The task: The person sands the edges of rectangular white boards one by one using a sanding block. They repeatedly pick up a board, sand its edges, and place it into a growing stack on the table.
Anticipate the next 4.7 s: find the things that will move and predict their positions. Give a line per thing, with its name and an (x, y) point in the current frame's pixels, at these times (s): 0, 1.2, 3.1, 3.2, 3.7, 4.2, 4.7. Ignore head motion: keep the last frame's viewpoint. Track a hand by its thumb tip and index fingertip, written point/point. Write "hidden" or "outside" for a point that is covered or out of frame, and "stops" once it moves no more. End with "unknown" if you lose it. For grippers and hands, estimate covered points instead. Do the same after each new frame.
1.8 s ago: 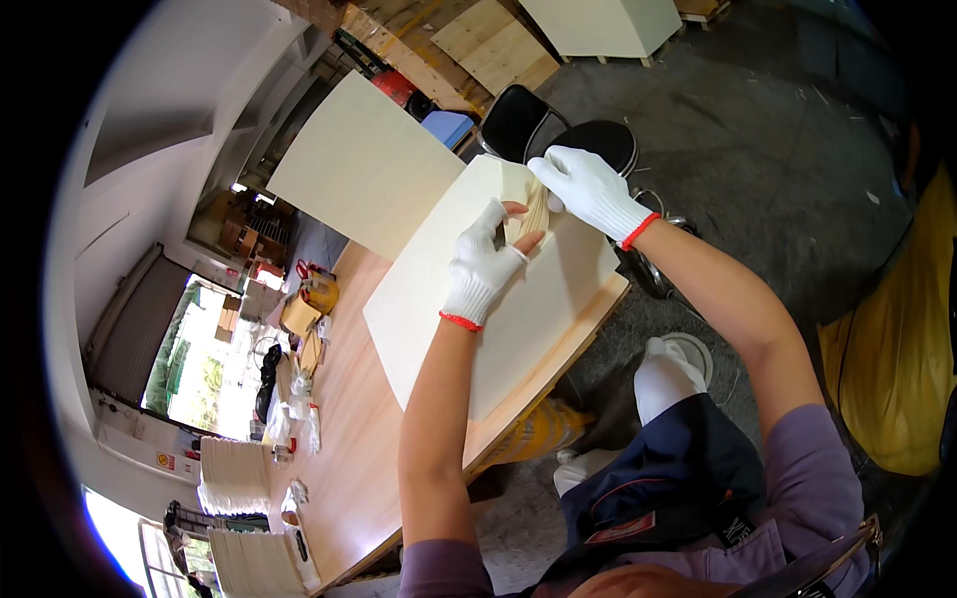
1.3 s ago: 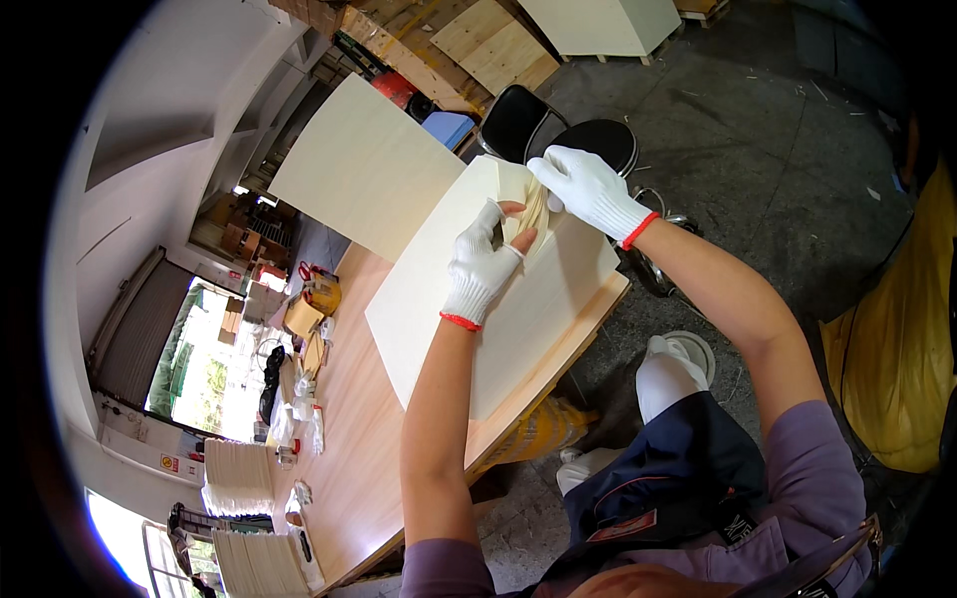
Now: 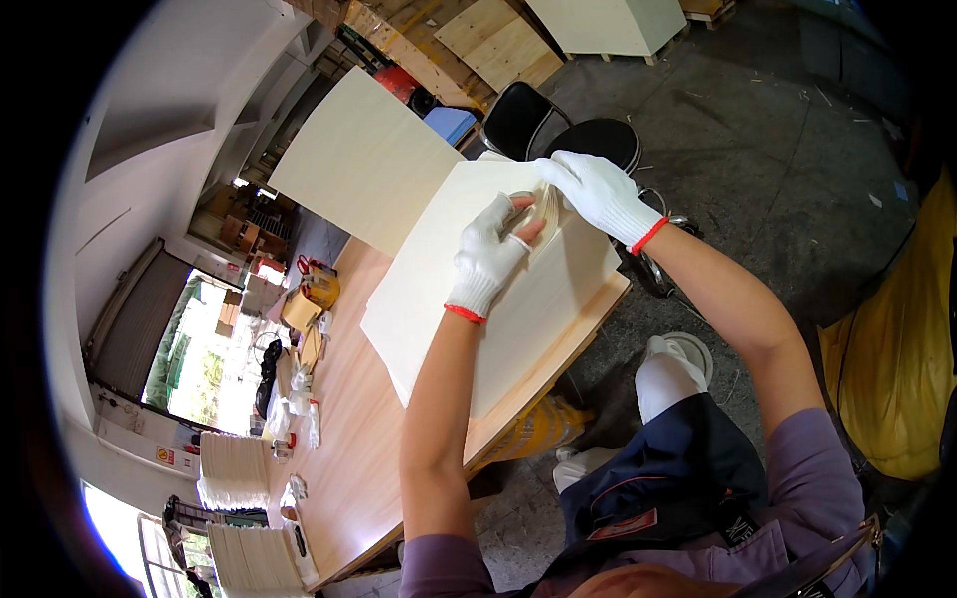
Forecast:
left hand: (534, 221)/(529, 203) (536, 221)/(524, 191) (527, 216)/(528, 197) (534, 224)/(530, 202) (539, 228)/(531, 205) (525, 218)/(518, 177) (531, 205)/(524, 180)

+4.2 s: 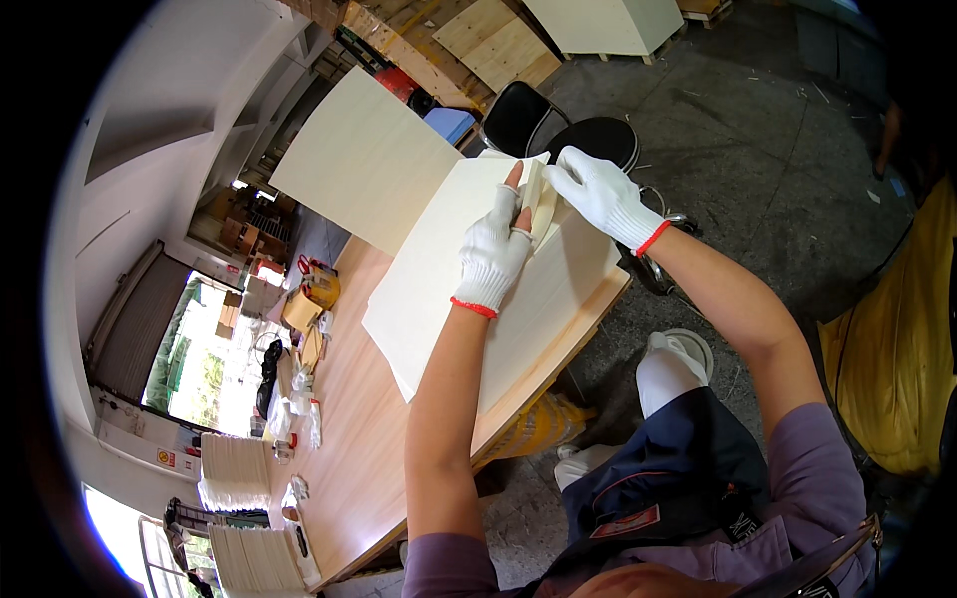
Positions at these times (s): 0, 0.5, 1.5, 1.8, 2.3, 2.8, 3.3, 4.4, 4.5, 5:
left hand: (526, 213)/(519, 173) (532, 201)/(524, 177) (530, 211)/(534, 198) (542, 220)/(531, 197) (527, 207)/(529, 188) (530, 208)/(531, 187) (544, 222)/(536, 195) (538, 218)/(534, 199) stops
right hand: (547, 169)/(565, 176) (548, 169)/(562, 177) (547, 165)/(548, 166) (550, 164)/(555, 171) (549, 165)/(563, 175) (548, 166)/(564, 178) (551, 165)/(565, 174) (544, 169)/(547, 174) (548, 165)/(552, 174) (550, 168)/(559, 176)

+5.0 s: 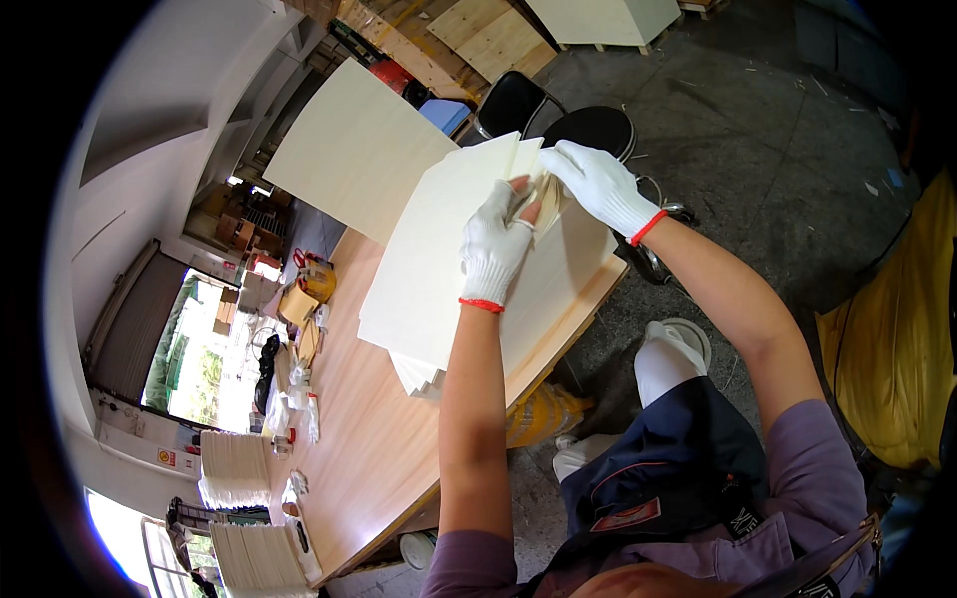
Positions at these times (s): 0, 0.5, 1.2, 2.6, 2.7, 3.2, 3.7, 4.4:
first fanned bunch of white sheets: (437, 251) (436, 250) (438, 250) (439, 253) (441, 254) (448, 251) (496, 300) (322, 435)
left hand: (531, 201)/(524, 181) (538, 209)/(530, 189) (532, 203)/(535, 187) (539, 211)/(534, 177) (537, 210)/(527, 173) (517, 346)/(517, 322) (429, 388)/(470, 364) (378, 489)/(378, 473)
right hand: (545, 155)/(555, 163) (546, 155)/(557, 161) (546, 154)/(565, 165) (549, 139)/(568, 142) (548, 134)/(550, 142) (527, 189)/(522, 184) (647, 210)/(634, 196) (436, 378)/(428, 366)

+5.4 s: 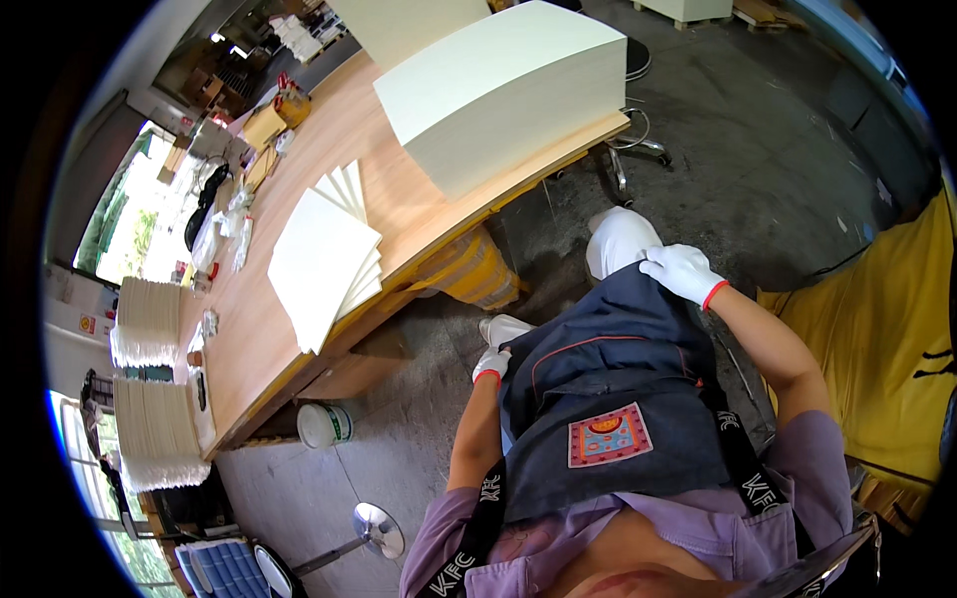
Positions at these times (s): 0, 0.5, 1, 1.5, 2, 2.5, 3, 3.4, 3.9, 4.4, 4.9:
left hand: (511, 349)/(496, 351) (524, 407)/(524, 398) (422, 154)/(397, 128) (423, 166)/(408, 135) (561, 48)/(565, 42) (577, 47)/(587, 40) (588, 60)/(582, 38) (588, 58)/(582, 35) (587, 60)/(583, 45) (571, 31)/(584, 21) (579, 40)/(588, 38)
right hand: (647, 270)/(660, 266) (690, 375)/(703, 378) (667, 73)/(675, 65) (638, 62)/(649, 60) (616, 45)/(643, 62) (605, 15)/(619, 41) (618, 18)/(619, 40) (618, 18)/(621, 42) (616, 19)/(617, 40) (618, 43)/(642, 56) (614, 14)/(615, 37)

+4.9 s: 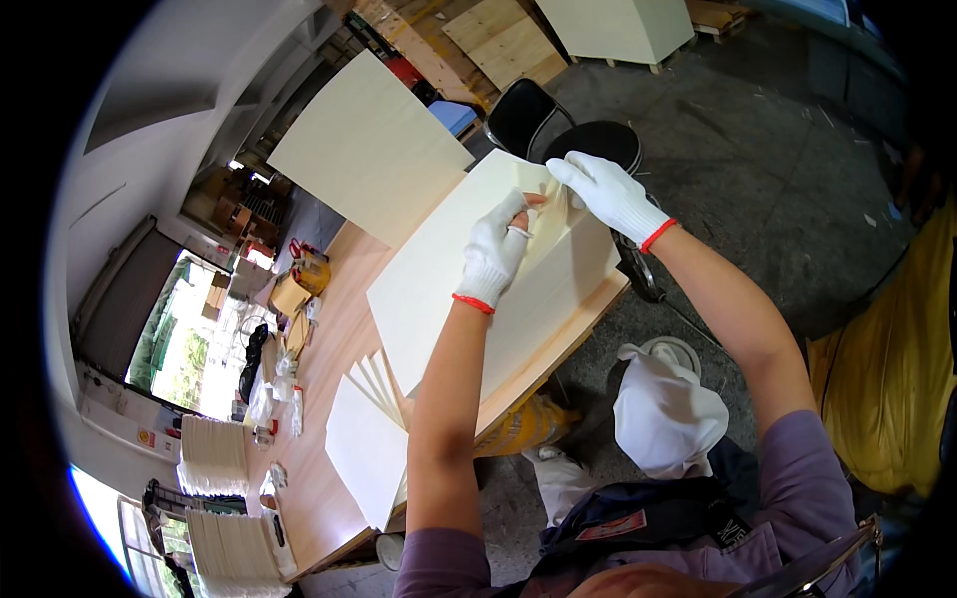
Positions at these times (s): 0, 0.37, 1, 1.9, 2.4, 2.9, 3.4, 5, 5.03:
left hand: (528, 213)/(538, 201) (547, 226)/(536, 201) (549, 227)/(539, 204) (543, 202)/(534, 171) (556, 223)/(542, 191) (535, 211)/(547, 201) (548, 222)/(543, 198) stops
right hand: (553, 162)/(568, 182) (559, 163)/(569, 184) (560, 165)/(571, 182) (564, 172)/(576, 181) (562, 170)/(578, 181) (572, 190)/(582, 179) (564, 168)/(563, 175) stops

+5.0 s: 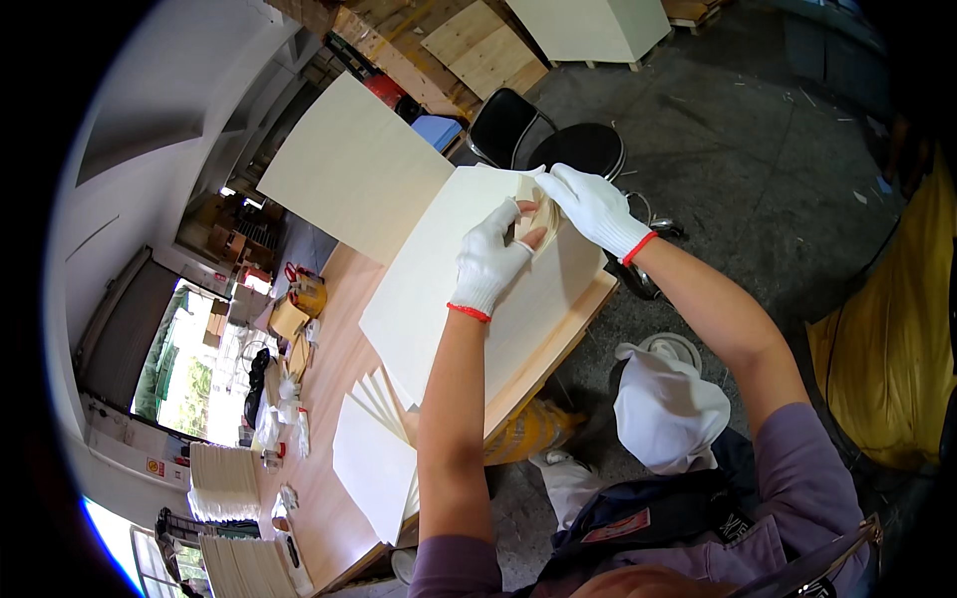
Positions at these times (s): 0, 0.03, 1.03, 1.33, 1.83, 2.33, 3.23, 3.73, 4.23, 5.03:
right hand: (543, 176)/(550, 182) (543, 176)/(550, 183) (555, 213)/(578, 206) (544, 216)/(566, 202) (541, 178)/(539, 179) (544, 180)/(555, 190) (546, 181)/(555, 186) (544, 181)/(557, 188) (545, 181)/(560, 190) (567, 169)/(586, 186)

